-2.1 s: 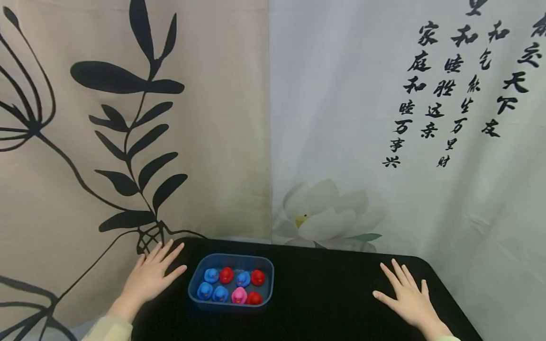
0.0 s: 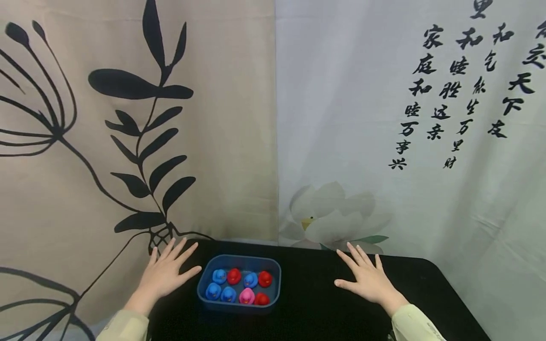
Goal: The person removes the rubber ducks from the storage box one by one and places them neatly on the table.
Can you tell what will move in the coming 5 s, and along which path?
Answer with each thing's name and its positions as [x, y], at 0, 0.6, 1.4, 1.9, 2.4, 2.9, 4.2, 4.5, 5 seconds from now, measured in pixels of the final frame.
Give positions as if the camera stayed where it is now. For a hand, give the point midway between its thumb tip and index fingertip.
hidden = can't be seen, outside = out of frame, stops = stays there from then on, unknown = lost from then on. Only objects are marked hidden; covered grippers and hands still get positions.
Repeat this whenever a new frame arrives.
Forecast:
red rubber duck: [264, 278] [264, 278] [264, 278] [264, 278] [264, 278] [264, 278] [264, 278] [266, 294] [265, 297]
left hand: [194, 255] [194, 256] [193, 291] [195, 291] [194, 291] [194, 299] stops
right hand: [331, 265] [281, 263] [265, 281] [264, 278] [261, 279] [261, 282] [260, 288] [257, 293] [257, 294]

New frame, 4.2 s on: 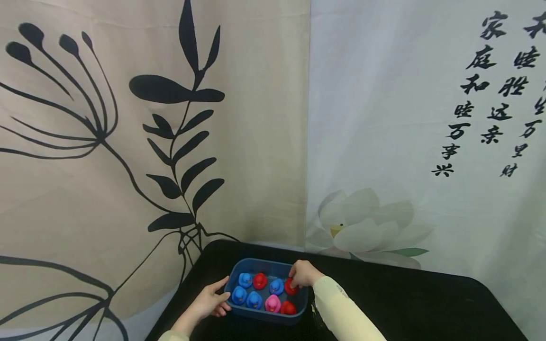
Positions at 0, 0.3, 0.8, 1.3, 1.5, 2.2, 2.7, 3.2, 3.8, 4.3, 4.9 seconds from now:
red rubber duck: [291, 287] [290, 289] [289, 292] [288, 289] [288, 288] [293, 281] [299, 281] [303, 277] [317, 274] [331, 275] [338, 280]
right hand: [285, 283] [282, 286] [282, 288] [281, 287] [281, 285] [287, 276] [292, 276] [297, 272] [310, 268] [325, 270] [331, 275]

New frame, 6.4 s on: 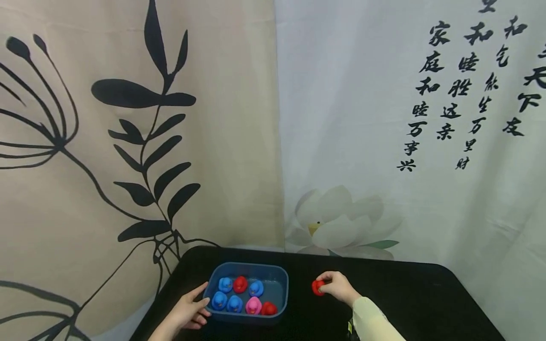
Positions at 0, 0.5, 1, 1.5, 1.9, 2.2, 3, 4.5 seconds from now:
right hand: [314, 286] [313, 289] [313, 287] [304, 271] [279, 277] [266, 283] [261, 304] [264, 308]

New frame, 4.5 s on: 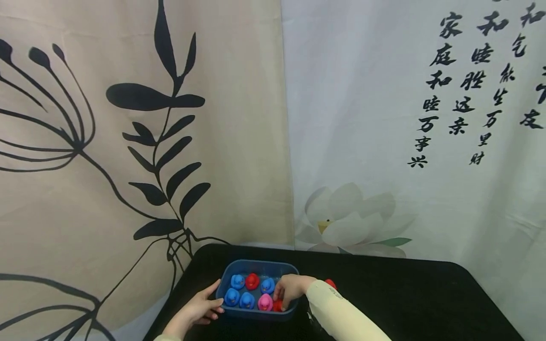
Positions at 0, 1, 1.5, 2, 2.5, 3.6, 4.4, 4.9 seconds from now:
red rubber duck: [279, 306] [287, 292] [295, 285] [304, 282] [310, 280] [338, 278] [348, 283] [349, 286]
right hand: [274, 305] [282, 288] [291, 281] [298, 279] [304, 277] [332, 276] [342, 281] [344, 283]

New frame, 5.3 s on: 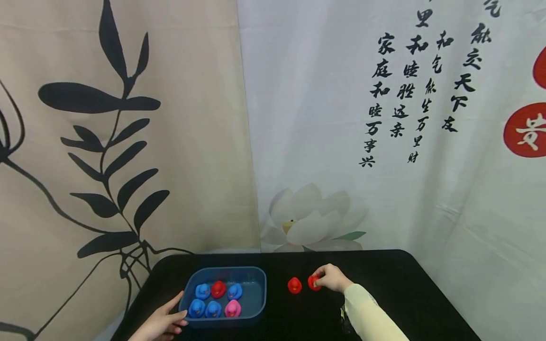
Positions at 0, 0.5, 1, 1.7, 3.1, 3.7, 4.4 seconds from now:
right hand: [310, 282] [307, 283] [308, 286] [307, 282] [252, 274] [236, 283] [227, 294]

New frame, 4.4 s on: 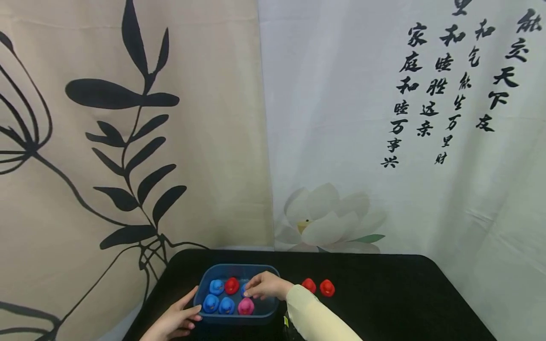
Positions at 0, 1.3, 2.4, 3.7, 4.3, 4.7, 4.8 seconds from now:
pink rubber duck: [246, 307] [245, 308] [248, 301] [264, 284] [276, 277] [285, 271] [287, 269]
right hand: [241, 292] [238, 305] [240, 298] [258, 281] [270, 274] [279, 267] [281, 266]

